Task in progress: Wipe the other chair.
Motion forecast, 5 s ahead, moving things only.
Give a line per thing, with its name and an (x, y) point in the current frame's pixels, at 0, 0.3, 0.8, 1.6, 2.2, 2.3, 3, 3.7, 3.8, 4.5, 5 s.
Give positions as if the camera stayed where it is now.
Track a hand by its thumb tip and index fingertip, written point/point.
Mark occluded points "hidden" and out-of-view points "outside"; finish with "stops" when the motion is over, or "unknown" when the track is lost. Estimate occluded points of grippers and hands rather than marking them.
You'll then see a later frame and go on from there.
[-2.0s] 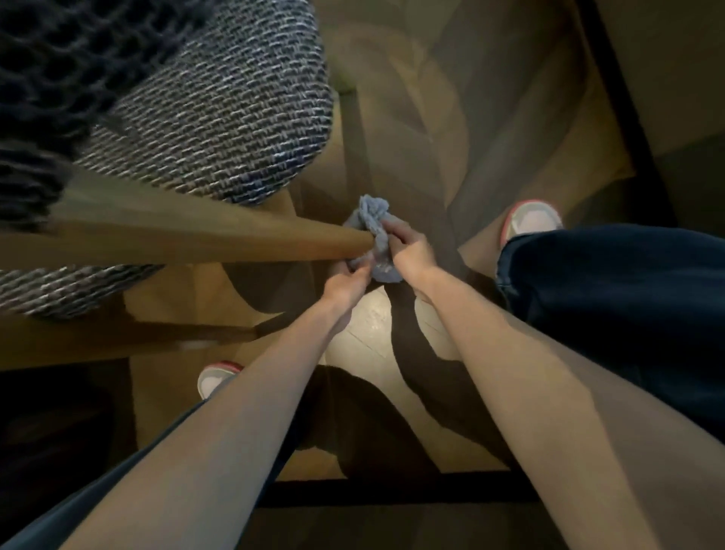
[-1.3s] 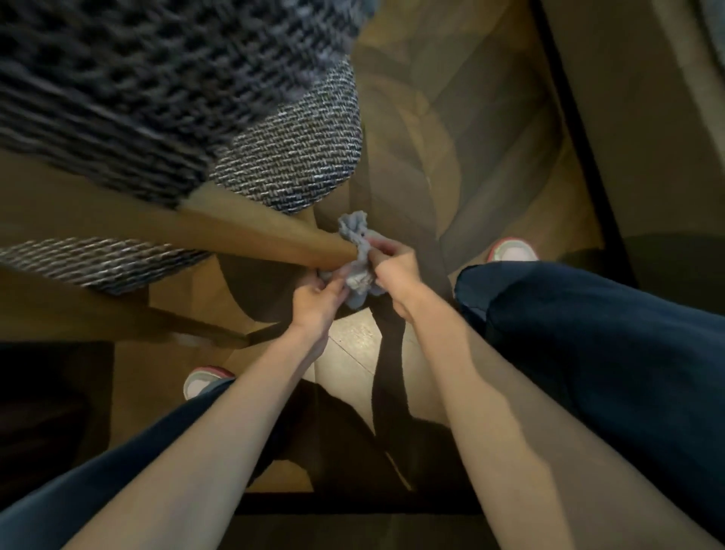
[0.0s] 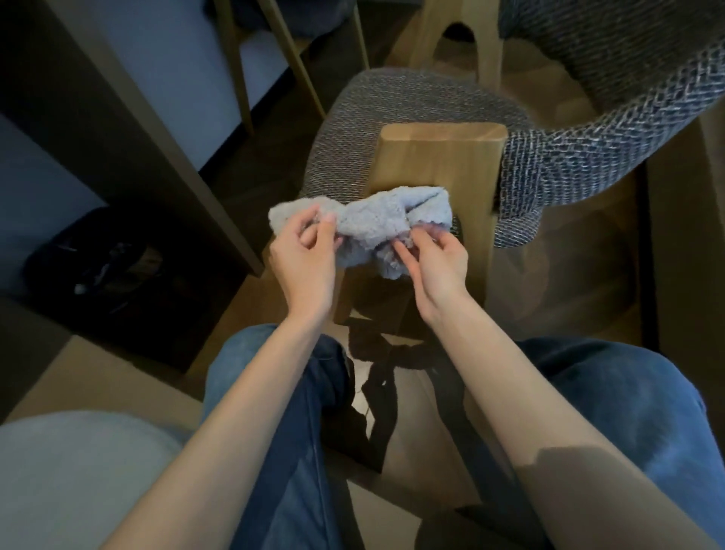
light gray cloth: (369, 223) (381, 208) (370, 224) (360, 279) (341, 301) (339, 302) (363, 267) (466, 217) (496, 213) outside outside
left hand: (329, 217)/(323, 203) (366, 204)/(345, 167) (360, 228)/(357, 215) (349, 279)/(351, 267) (340, 307)/(342, 297) (340, 310)/(341, 299) (354, 269)/(352, 256) (438, 183)/(430, 149) (472, 164)/(452, 129) outside outside
right hand: (414, 230)/(413, 222) (401, 214)/(426, 207) (394, 231)/(401, 226) (371, 283)/(369, 292) (352, 310)/(354, 309) (346, 311)/(350, 307) (374, 269)/(374, 269) (498, 183)/(491, 183) (546, 163)/(542, 157) outside outside

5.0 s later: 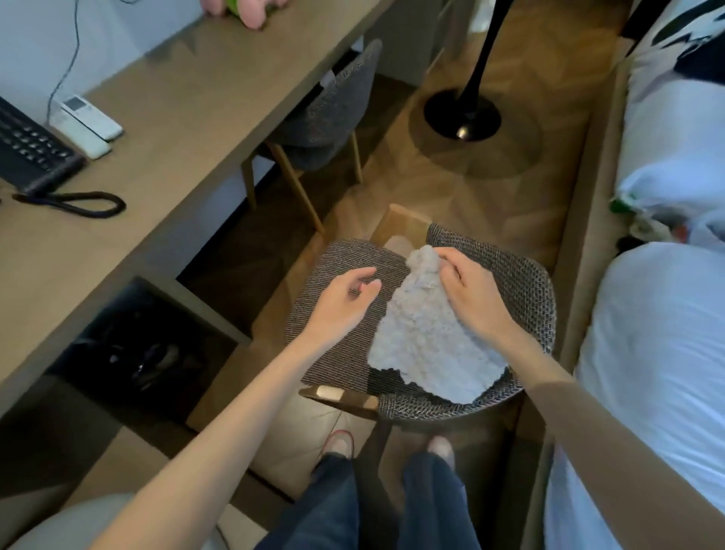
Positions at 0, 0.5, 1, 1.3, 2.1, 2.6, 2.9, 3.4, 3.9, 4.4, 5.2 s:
light gray cloth: (428, 335) (583, 292) (560, 300) (552, 305) (472, 345) (422, 267) (400, 216) (340, 191) (273, 176) (284, 157) (381, 60)
woven gray chair with wooden arms: (391, 318) (391, 318) (396, 319) (392, 318) (353, 317) (329, 256) (316, 232) (282, 224) (241, 222) (240, 208) (258, 197)
woven gray chair with wooden arms: (317, 125) (317, 125) (317, 125) (317, 125) (317, 125) (317, 125) (317, 125) (317, 125) (317, 125) (317, 125) (345, 116)
left hand: (380, 278)/(378, 266) (506, 325)/(486, 306) (543, 362)/(510, 338) (529, 373)/(505, 346) (417, 411)/(392, 385) (378, 305)/(351, 296) (363, 256)/(342, 256) (306, 238)/(288, 231) (232, 222)/(216, 214) (258, 179)/(242, 174) (354, 86)/(340, 74)
right hand: (441, 259)/(424, 253) (526, 288)/(524, 279) (561, 343)/(523, 316) (552, 348)/(532, 319) (461, 376)/(445, 350) (414, 281)/(393, 268) (393, 236)/(376, 224) (332, 206)/(315, 197) (260, 189)/(249, 181) (261, 149)/(256, 150) (371, 67)/(354, 58)

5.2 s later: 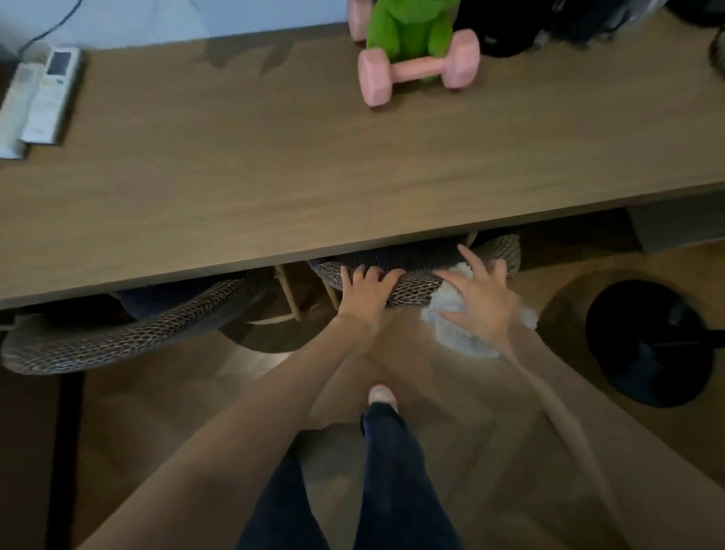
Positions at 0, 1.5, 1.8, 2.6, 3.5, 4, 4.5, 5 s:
light gray cloth: (464, 315) outside outside outside (349, 404) (393, 347) (373, 349) (385, 355)
woven gray chair with wooden arms: (417, 272) (398, 392) (397, 403) (400, 380) stops
left hand: (391, 307)/(398, 268) outside outside (131, 522)/(119, 498) (354, 395)/(348, 391) (409, 324)/(409, 336) (355, 342)/(391, 298) (381, 336)/(406, 320)
right hand: (438, 310)/(437, 269) outside outside outside (403, 396)/(410, 402) (442, 358)/(427, 361) (372, 371)/(413, 354) (398, 373)/(409, 370)

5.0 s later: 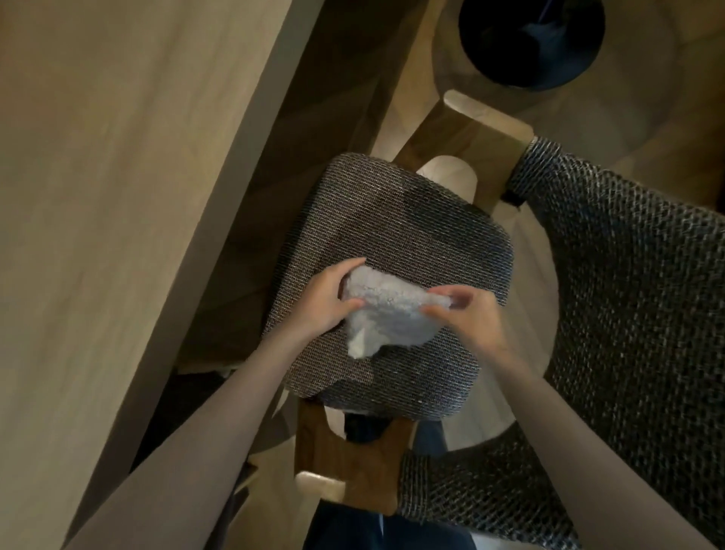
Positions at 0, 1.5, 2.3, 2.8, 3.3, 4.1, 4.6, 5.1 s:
light gray cloth: (391, 310) (358, 197) (443, 220) (360, 177) (454, 240) (475, 256) (349, 178) (461, 247)
left hand: (364, 300)/(364, 255) (320, 284)/(328, 239) (315, 289)/(327, 238) (319, 293)/(328, 240) (322, 283)/(329, 239) stops
right hand: (421, 307)/(426, 290) (339, 212)/(335, 186) (430, 226)/(437, 210) (349, 188)/(340, 163) (447, 242)/(455, 229) (468, 259)/(479, 242) (337, 188)/(342, 159) (456, 242)/(474, 237)

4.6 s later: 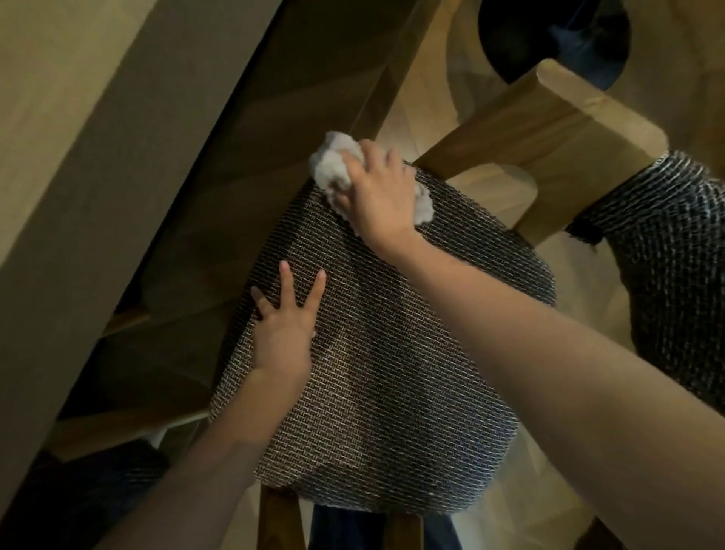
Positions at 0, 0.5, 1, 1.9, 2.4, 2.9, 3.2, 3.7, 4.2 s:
light gray cloth: (357, 181) (504, 290) (369, 233) (317, 248) (512, 357) (312, 279) (435, 337) (547, 288) (505, 440)
left hand: (309, 325)/(322, 263) (311, 324)/(323, 263) (315, 322)/(324, 265) (314, 365)/(290, 311) (316, 364)/(295, 310) (297, 378)/(272, 322) (298, 378)/(273, 321) (364, 378)/(351, 317) (367, 377)/(350, 317)
right hand: (339, 193)/(349, 153) (502, 285)/(520, 277) (353, 248)/(354, 215) (286, 266)/(290, 234) (503, 358)/(521, 339) (272, 296)/(278, 262) (412, 359)/(422, 327) (532, 288)/(537, 265) (490, 441)/(508, 411)

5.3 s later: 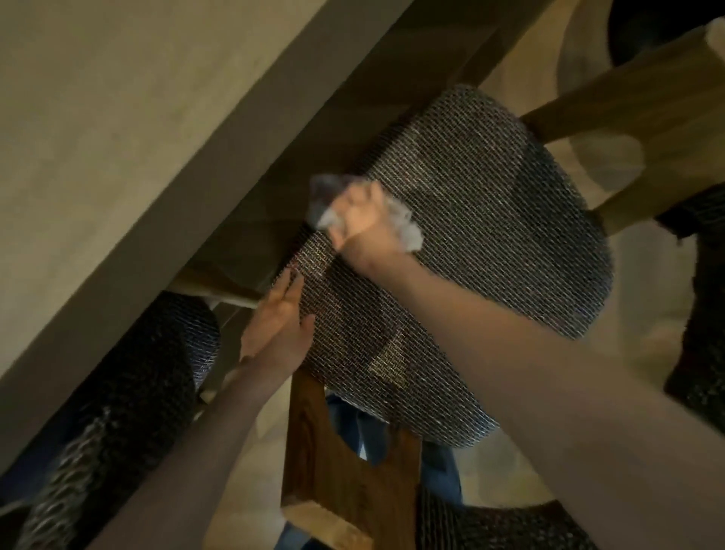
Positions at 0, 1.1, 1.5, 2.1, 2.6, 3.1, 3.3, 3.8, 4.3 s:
light gray cloth: (362, 215) (320, 332) (445, 179) (355, 331) (462, 150) (347, 343) (358, 365) (484, 187) (368, 385)
left hand: (310, 309)/(295, 267) (275, 370)/(266, 347) (321, 323)/(310, 280) (291, 325)/(293, 281) (299, 307)/(308, 265) (291, 323)/(300, 278) (289, 320)/(312, 277) (326, 310)/(341, 275) (303, 330)/(330, 282)
right hand: (337, 216)/(338, 194) (311, 355)/(291, 335) (441, 192)/(434, 152) (355, 352)/(329, 331) (454, 162)/(461, 124) (340, 369)/(310, 346) (349, 376)/(327, 375) (481, 213)/(471, 167) (361, 408)/(332, 382)

